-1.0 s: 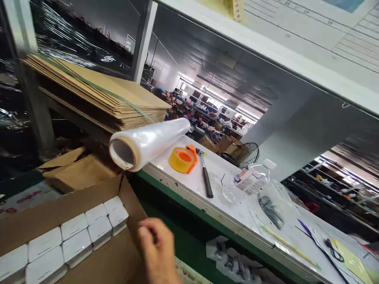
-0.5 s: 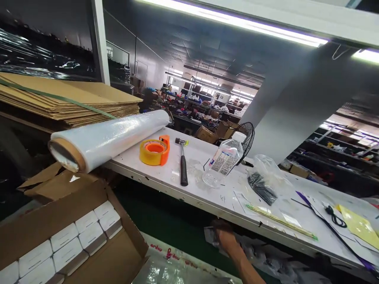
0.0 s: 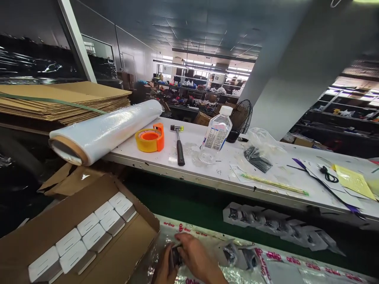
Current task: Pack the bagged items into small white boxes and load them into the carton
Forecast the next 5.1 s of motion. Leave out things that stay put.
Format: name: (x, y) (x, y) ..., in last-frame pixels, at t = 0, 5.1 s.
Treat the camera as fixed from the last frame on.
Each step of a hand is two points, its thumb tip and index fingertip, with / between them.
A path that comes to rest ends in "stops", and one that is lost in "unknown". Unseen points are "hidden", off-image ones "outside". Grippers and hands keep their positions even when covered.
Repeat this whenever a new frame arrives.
small white box: (175, 256) (197, 275)
left hand: (176, 265)/(173, 244) (181, 280)/(177, 257)
right hand: (183, 250)/(175, 240) (197, 251)/(191, 258)

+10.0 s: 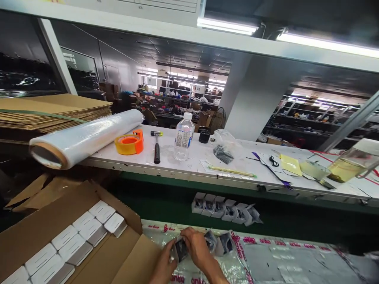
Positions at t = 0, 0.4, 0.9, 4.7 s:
small white box: (181, 249) (183, 249) (181, 253) (103, 240)
small white box: (198, 204) (198, 204) (198, 204) (178, 242)
left hand: (178, 262)/(177, 240) (178, 251)/(178, 241) (180, 251)/(178, 243) (173, 246)/(174, 236)
right hand: (187, 236)/(180, 235) (191, 253)/(189, 247) (189, 252)/(185, 255) (180, 243)/(178, 243)

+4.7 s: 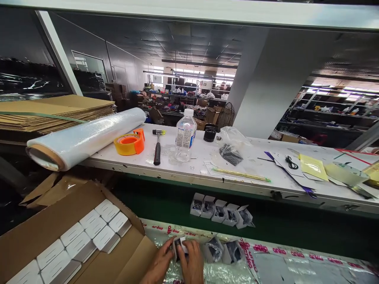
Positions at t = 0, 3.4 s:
small white box: (180, 248) (89, 258)
small white box: (197, 205) (181, 260)
right hand: (183, 247)/(181, 246) (192, 236)/(190, 241)

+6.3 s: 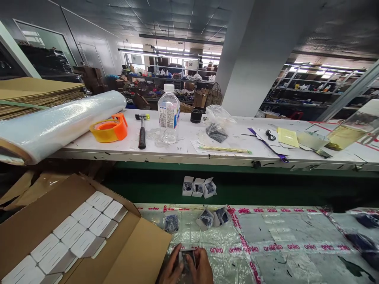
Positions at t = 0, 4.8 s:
small white box: (188, 262) (66, 273)
small white box: (188, 186) (170, 195)
small white box: (198, 188) (185, 205)
right hand: (189, 253)/(193, 257) (188, 185)/(188, 186)

